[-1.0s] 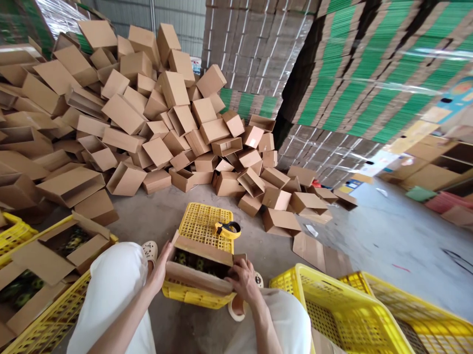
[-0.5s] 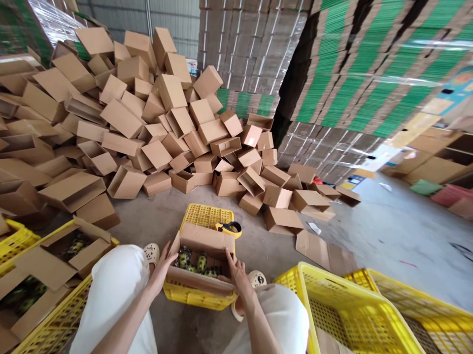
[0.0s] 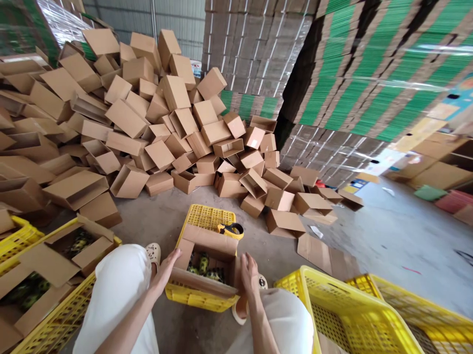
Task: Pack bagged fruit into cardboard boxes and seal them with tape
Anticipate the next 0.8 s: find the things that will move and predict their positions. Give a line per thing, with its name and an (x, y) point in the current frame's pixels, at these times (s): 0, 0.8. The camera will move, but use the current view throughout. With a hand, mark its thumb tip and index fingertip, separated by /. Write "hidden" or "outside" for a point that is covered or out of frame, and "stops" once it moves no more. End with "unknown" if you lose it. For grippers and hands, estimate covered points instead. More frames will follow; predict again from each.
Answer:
right hand: (242, 254)/(243, 252) (237, 262)/(234, 252)

